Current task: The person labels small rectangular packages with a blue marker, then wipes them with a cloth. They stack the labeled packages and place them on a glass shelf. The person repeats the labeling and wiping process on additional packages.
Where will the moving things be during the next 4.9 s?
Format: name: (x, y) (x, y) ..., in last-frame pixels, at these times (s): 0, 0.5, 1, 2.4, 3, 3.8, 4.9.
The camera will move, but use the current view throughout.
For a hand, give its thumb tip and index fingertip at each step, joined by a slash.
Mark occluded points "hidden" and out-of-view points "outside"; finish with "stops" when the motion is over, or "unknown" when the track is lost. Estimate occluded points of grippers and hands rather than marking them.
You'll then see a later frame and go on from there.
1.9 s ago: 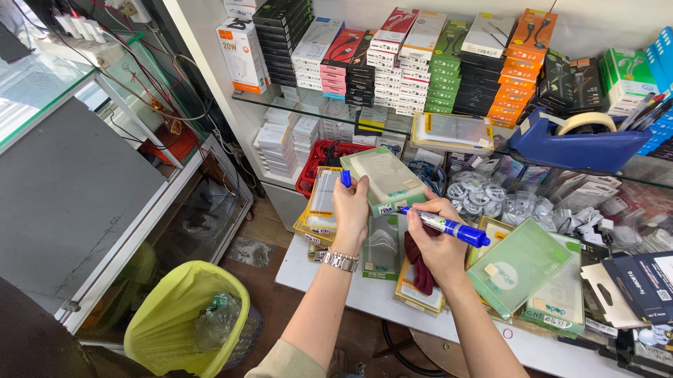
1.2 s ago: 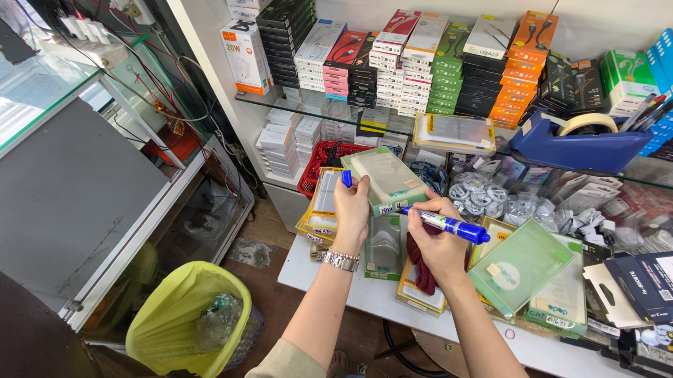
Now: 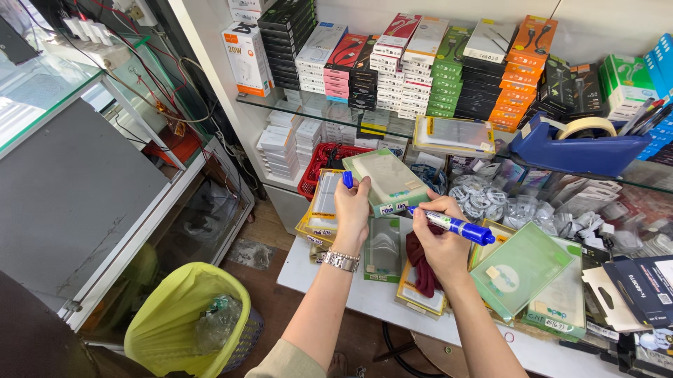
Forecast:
blue marker: (454, 225) (465, 224) (446, 208) (431, 228) (432, 213) (474, 222) (459, 225)
blue marker cap: (348, 180) (349, 181) (363, 188) (347, 195) (338, 179) (372, 181) (375, 182)
green-edged clear package: (386, 182) (386, 183) (399, 198) (410, 228) (389, 252) stops
green-edged clear package: (383, 249) (383, 249) (383, 249) (380, 195) (367, 169) (412, 170) (408, 168)
left hand: (367, 178)/(361, 184) (368, 178)/(362, 185) (382, 189)/(374, 194) (368, 204)/(355, 203) (356, 180)/(348, 186) (393, 180)/(385, 187) (395, 182)/(387, 188)
right hand: (415, 211)/(421, 209) (425, 209)/(432, 204) (420, 206)/(425, 192) (416, 229)/(422, 218) (418, 204)/(422, 193) (430, 213)/(434, 207) (417, 216)/(425, 213)

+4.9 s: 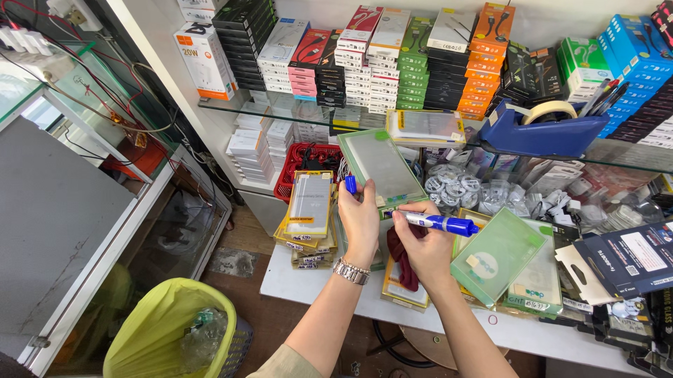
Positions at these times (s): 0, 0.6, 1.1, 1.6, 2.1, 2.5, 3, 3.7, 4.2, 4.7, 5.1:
blue marker: (436, 222) (439, 222) (435, 222) (436, 221) (439, 221) (439, 220) (436, 219) (469, 212) (442, 218) stops
blue marker cap: (350, 184) (346, 184) (344, 184) (342, 184) (342, 183) (342, 183) (341, 183) stops
left hand: (371, 182)/(363, 189) (365, 181)/(359, 190) (364, 181)/(356, 188) (362, 181)/(354, 190) (363, 179)/(355, 189) (363, 179)/(355, 187) (362, 179)/(354, 187) stops
right hand: (395, 216)/(402, 212) (395, 214)/(401, 212) (392, 215)/(399, 212) (392, 213)/(399, 210) (394, 213)/(401, 211) (395, 212)/(402, 210) (390, 212)/(396, 209) (425, 202)/(433, 197) (398, 209)/(405, 206) stops

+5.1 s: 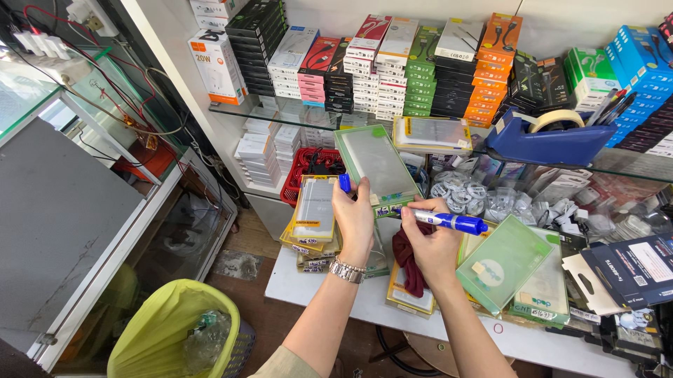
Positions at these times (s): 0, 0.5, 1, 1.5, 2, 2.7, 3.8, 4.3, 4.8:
blue marker: (447, 220) (452, 219) (451, 219) (453, 220) (456, 219) (485, 213) (386, 223) (411, 206) (487, 213)
blue marker cap: (344, 183) (345, 182) (345, 183) (346, 183) (346, 183) (345, 184) (309, 210) (374, 212) (420, 212)
green-edged clear package: (376, 169) (378, 170) (378, 169) (378, 169) (379, 169) (381, 171) (365, 228) (361, 238) (361, 238)
left hand: (365, 179)/(359, 186) (365, 179)/(359, 186) (366, 179)/(359, 186) (367, 179)/(360, 186) (368, 178)/(361, 186) (366, 180)/(360, 188) (322, 210)/(319, 215) (378, 216)/(380, 216) (427, 219)/(423, 216)
right hand: (403, 210)/(410, 209) (408, 209)/(415, 207) (407, 208)/(414, 208) (409, 208)/(417, 206) (412, 207)/(420, 206) (446, 197)/(450, 195) (380, 236)/(383, 219) (401, 206)/(404, 199) (460, 203)/(455, 194)

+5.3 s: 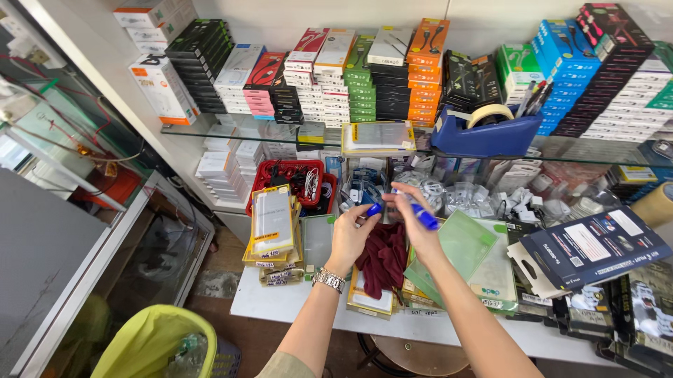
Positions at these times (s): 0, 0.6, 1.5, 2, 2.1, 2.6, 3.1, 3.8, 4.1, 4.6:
blue marker: (419, 212) (423, 196) (503, 283) (487, 276) stops
yellow-edged clear package: (271, 220) (271, 220) (271, 220) (271, 220) (271, 220) (277, 219) (279, 219) (344, 224) (330, 237) (334, 232)
pair of yellow labeled packages: hidden hidden hidden hidden hidden (287, 256) (287, 256) (286, 226) (288, 226) (302, 221)
left hand: (378, 217)/(374, 208) (386, 223)/(384, 214) (471, 262)/(459, 236) (374, 231)/(369, 221) (346, 227)/(342, 219) (248, 228)/(250, 223) (256, 231)/(254, 228) (271, 239)/(262, 240) (272, 232)/(276, 239) (274, 216)/(292, 219)
right hand: (401, 198)/(395, 188) (397, 198)/(400, 206) (501, 249)/(510, 236) (494, 235)/(498, 226) (463, 222)/(473, 209) (302, 227)/(301, 228) (302, 233)/(304, 234) (362, 235)/(365, 233) (346, 248)/(354, 237) (313, 210)/(317, 217)

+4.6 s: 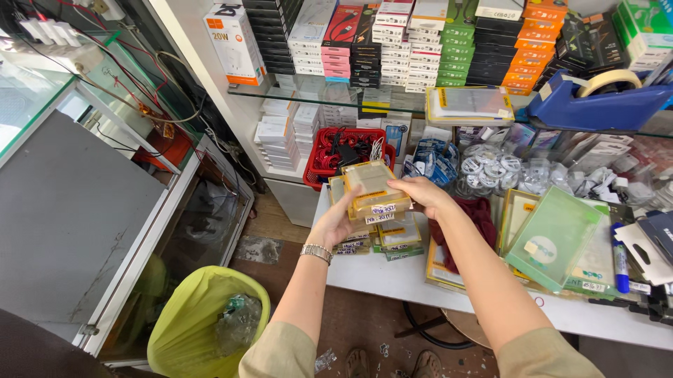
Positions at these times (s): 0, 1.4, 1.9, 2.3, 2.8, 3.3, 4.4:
pair of yellow labeled packages: (374, 192) (409, 199) (360, 210) (325, 226) (328, 230) (333, 249) (335, 273)
yellow package with pink sticker: (341, 200) (356, 208) (363, 205) (369, 203) (369, 203) (369, 203) (324, 235)
left hand: (354, 186)/(365, 189) (338, 204)/(332, 215) (321, 200)/(334, 206) (311, 215)/(316, 223) (311, 220)/(317, 224) (325, 245)/(309, 238) (312, 255)/(314, 245)
right hand: (390, 181)/(389, 188) (429, 200)/(416, 203) (378, 208)/(375, 205) (339, 217)/(334, 222) (341, 221)/(334, 226) (412, 207)/(406, 207) (346, 247)/(350, 235)

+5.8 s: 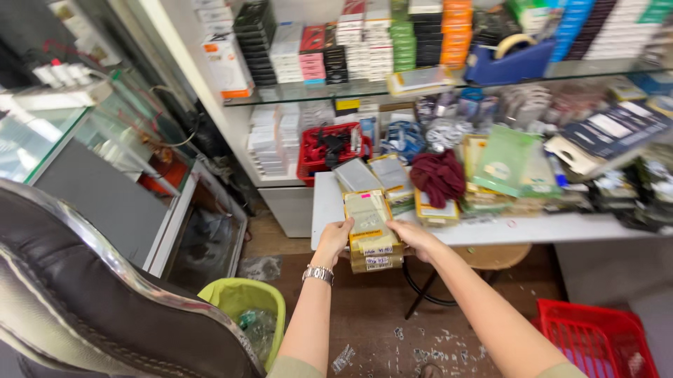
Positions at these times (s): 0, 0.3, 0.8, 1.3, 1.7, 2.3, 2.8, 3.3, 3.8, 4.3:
pair of yellow labeled packages: (376, 259) (447, 273) outside outside outside outside outside outside outside outside
yellow package with pink sticker: (369, 218) (450, 237) (644, 351) outside outside hidden hidden hidden outside outside
left hand: (351, 219)/(354, 227) (428, 228)/(425, 241) (616, 316)/(574, 329) outside outside unknown
right hand: (388, 224)/(382, 229) (470, 239)/(462, 242) outside/(649, 377) outside outside unknown

